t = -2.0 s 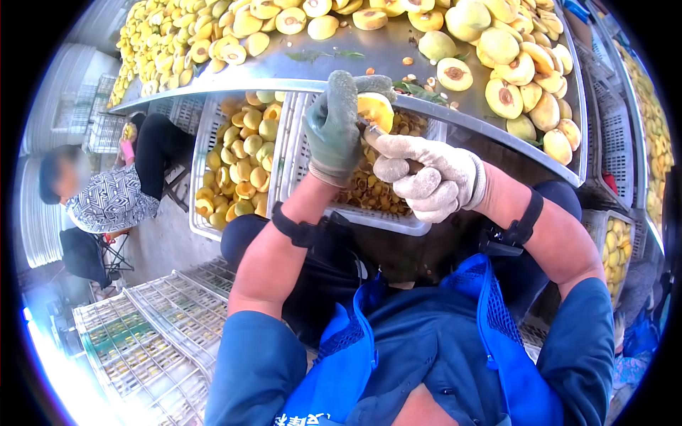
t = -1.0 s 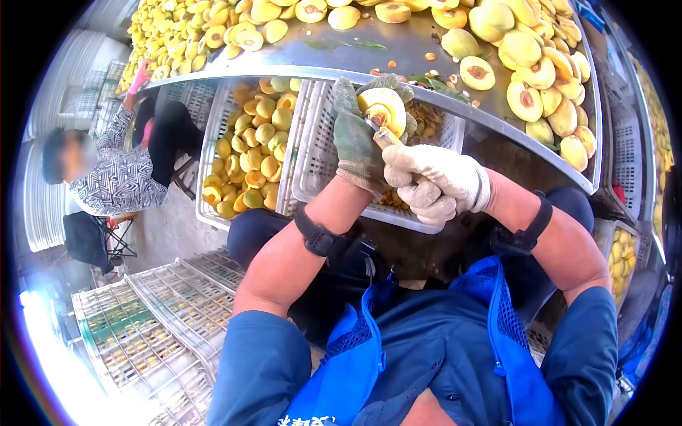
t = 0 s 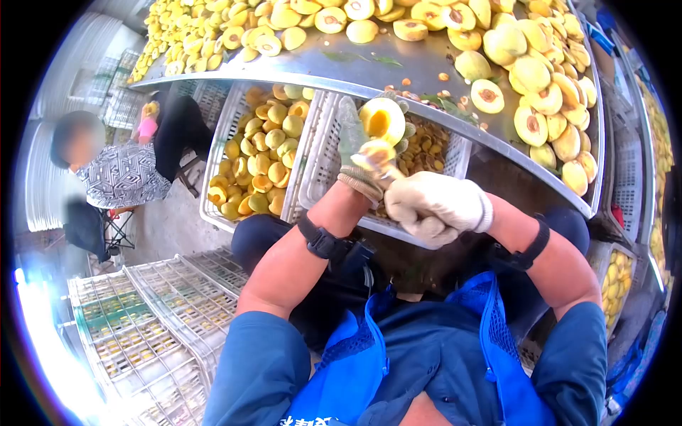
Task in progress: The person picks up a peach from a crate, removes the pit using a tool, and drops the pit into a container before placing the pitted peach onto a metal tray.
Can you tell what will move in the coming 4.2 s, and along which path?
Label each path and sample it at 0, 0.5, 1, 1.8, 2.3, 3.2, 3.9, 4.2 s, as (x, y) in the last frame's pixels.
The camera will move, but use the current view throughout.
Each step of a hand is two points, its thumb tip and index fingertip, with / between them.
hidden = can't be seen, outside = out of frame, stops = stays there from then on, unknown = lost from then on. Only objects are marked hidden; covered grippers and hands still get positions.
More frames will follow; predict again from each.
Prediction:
wooden-handled pitting tool: (388, 173) (417, 164) (431, 163) (504, 76) (482, 64) (426, 124) (425, 140) (436, 146)
yellow peach half: (487, 96) (487, 96) (487, 96) (453, 92) (425, 91) (399, 111) (408, 113) (377, 107)
left hand: (353, 105)/(391, 106) (388, 154)/(392, 116) (397, 121)/(395, 120) (491, 73)/(478, 70) (405, 54)/(451, 69) (377, 73)/(412, 75) (394, 75)/(417, 82) (364, 65)/(395, 75)
right hand: (393, 196)/(413, 222) (418, 168)/(430, 186) (434, 179)/(451, 175) (498, 92)/(506, 90) (481, 85)/(485, 86) (426, 149)/(442, 129) (421, 169)/(439, 190) (433, 169)/(429, 195)

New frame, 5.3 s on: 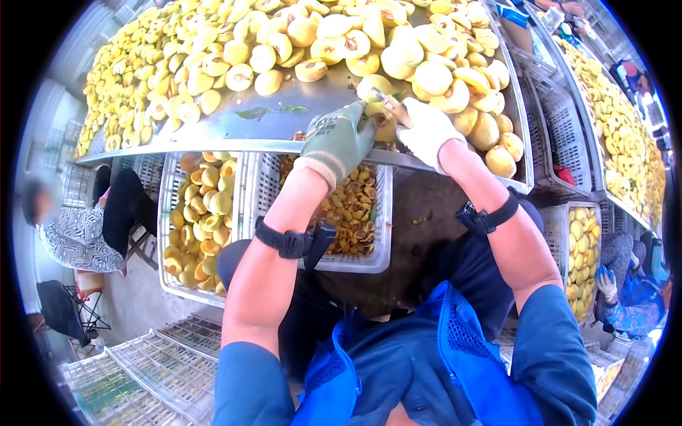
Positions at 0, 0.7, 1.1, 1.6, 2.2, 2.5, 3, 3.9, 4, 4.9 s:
wooden-handled pitting tool: (395, 108) (377, 92) (371, 101) (365, 106) (333, 150) (337, 158) (334, 175) (332, 181) (332, 183) (306, 201)
yellow peach half: (382, 121) (352, 115) (352, 118) (331, 132) (294, 157) (302, 161) (309, 169) (322, 162) (323, 163) (298, 181)
left hand: (372, 123)/(359, 109) (341, 108)/(337, 93) (339, 122)/(334, 108) (284, 123)/(312, 109) (256, 137)/(299, 120) (267, 136)/(301, 120) (285, 140)/(298, 133) (302, 145)/(308, 134) (304, 145)/(310, 134) (292, 157)/(296, 141)
right hand: (398, 129)/(408, 120) (360, 117)/(365, 113) (350, 121)/(356, 124) (343, 128)/(344, 132) (331, 172)/(346, 157) (333, 180)/(349, 160) (334, 197)/(350, 172) (337, 204)/(352, 188) (334, 205)/(350, 192) (314, 211)/(337, 229)

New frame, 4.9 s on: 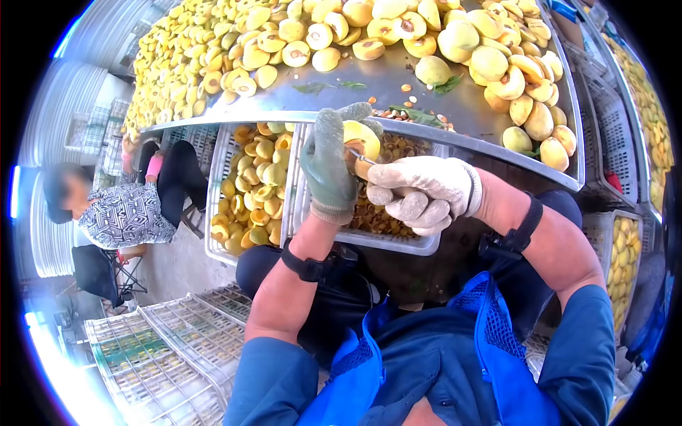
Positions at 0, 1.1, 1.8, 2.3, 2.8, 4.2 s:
wooden-handled pitting tool: (364, 167) (431, 55) (396, 77) (403, 88) (402, 129) (388, 149)
yellow peach half: (432, 70) (424, 69) (385, 119) (395, 129) (368, 119) (369, 130)
left hand: (352, 125)/(356, 112) (349, 90)/(340, 78) (338, 93)/(381, 90) (369, 99)/(397, 101) (335, 103)/(369, 95) (330, 96)/(369, 92)
right hand: (372, 178)/(394, 198) (424, 76)/(438, 66) (389, 89)/(394, 108) (393, 106)/(409, 95) (393, 145)/(404, 131) (379, 162)/(399, 187)

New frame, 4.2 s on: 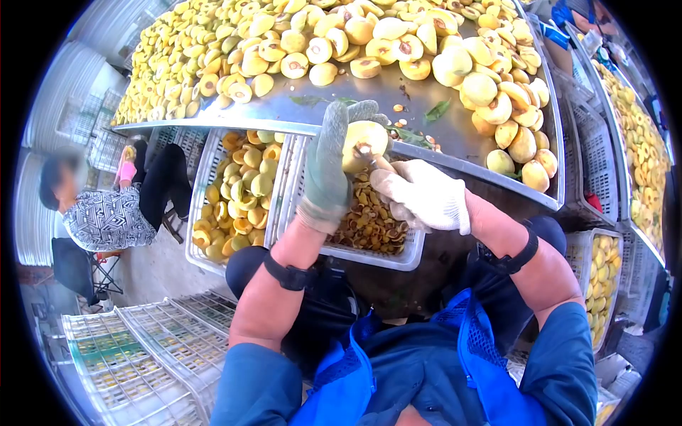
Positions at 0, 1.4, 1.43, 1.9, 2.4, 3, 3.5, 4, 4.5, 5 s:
wooden-handled pitting tool: (382, 165) (365, 177) (364, 178) (364, 186) (366, 197) (359, 224) (361, 242) (356, 260) (374, 243) (485, 184)
yellow peach half: (363, 146) (359, 156) (359, 158) (362, 162) (364, 172) (354, 194) (350, 200) (349, 225) (294, 198) hidden
left hand: (332, 110)/(368, 110) (328, 124)/(361, 126) (327, 123)/(361, 125) (344, 131)/(363, 133) (330, 132)/(377, 145) (317, 154)/(369, 164) (319, 180)/(343, 166) (296, 177)/(375, 189) (251, 185)/(291, 169) (246, 174)/(259, 159)
right hand: (372, 177)/(390, 202) (374, 175)/(387, 213) (371, 178)/(385, 215) (364, 195)/(388, 224) (372, 195)/(387, 230) (365, 217)/(384, 250) (370, 228)/(385, 265) (355, 265)/(382, 291) (370, 263)/(391, 255) (549, 143)/(550, 131)

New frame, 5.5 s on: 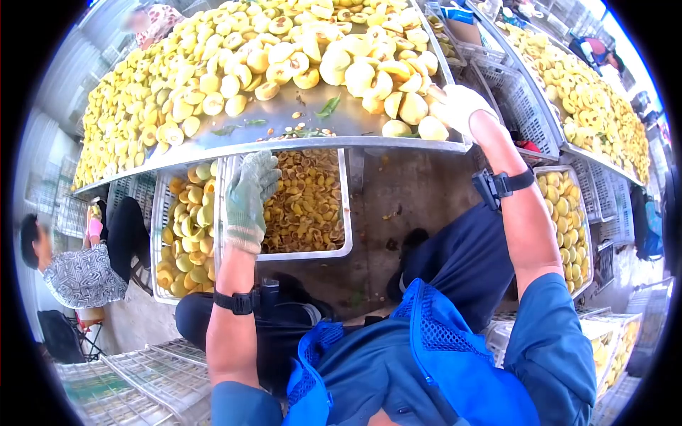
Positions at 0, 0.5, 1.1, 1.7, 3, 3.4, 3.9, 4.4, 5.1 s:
wooden-handled pitting tool: (437, 94) (358, 104) (331, 113) (304, 171) (292, 186) (280, 194) (291, 198) (297, 213) (292, 223)
yellow peach half: hidden hidden (328, 141) (273, 173) (277, 174) (270, 175) (283, 182) (277, 194) (271, 198)
left hand: (249, 158)/(258, 153) (286, 164)/(298, 161) (280, 175)/(274, 149) (249, 164)/(271, 156) (256, 166)/(264, 155) (247, 166)/(256, 153) (265, 167)/(273, 158) (262, 176)/(270, 166) (257, 181)/(266, 170)
right hand: (431, 108)/(434, 98) (360, 122)/(368, 89) (323, 131)/(328, 115) (299, 187)/(322, 195) (290, 201)/(307, 195) (273, 206)/(298, 229) (286, 214)/(319, 231) (287, 201)/(309, 233) (280, 210)/(298, 242)

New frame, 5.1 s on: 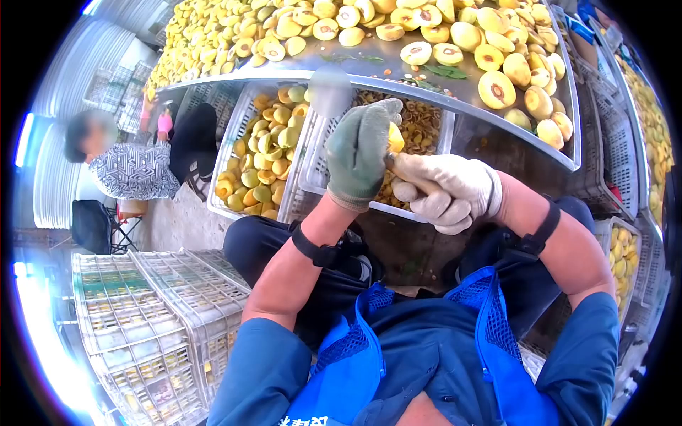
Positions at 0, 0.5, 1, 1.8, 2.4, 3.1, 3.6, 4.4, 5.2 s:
wooden-handled pitting tool: (409, 174) (382, 171) (404, 145) (451, 42) (405, 49) (396, 84) (394, 95) stops
yellow peach half: (393, 138) (361, 143) (267, 153) hidden hidden hidden hidden hidden hidden
yellow peach half: (448, 53) (448, 53) (448, 53) (443, 51) (391, 78) (370, 82) (378, 86) (382, 83) (383, 83)
left hand: (385, 115)/(395, 108) (335, 118)/(364, 112) (250, 142)/(259, 137) (405, 50)/(397, 43) (376, 33)/(408, 45) (338, 52)/(377, 51) (357, 57)/(382, 59) (370, 60)/(388, 63) (389, 69)/(392, 63)
right hand: (399, 155)/(409, 197) (398, 147)/(414, 198) (393, 160)/(414, 162) (444, 48)/(454, 40) (400, 74)/(398, 40) (401, 92)/(416, 106) (395, 104)/(416, 114) (389, 112)/(407, 144) (396, 88)/(409, 122)

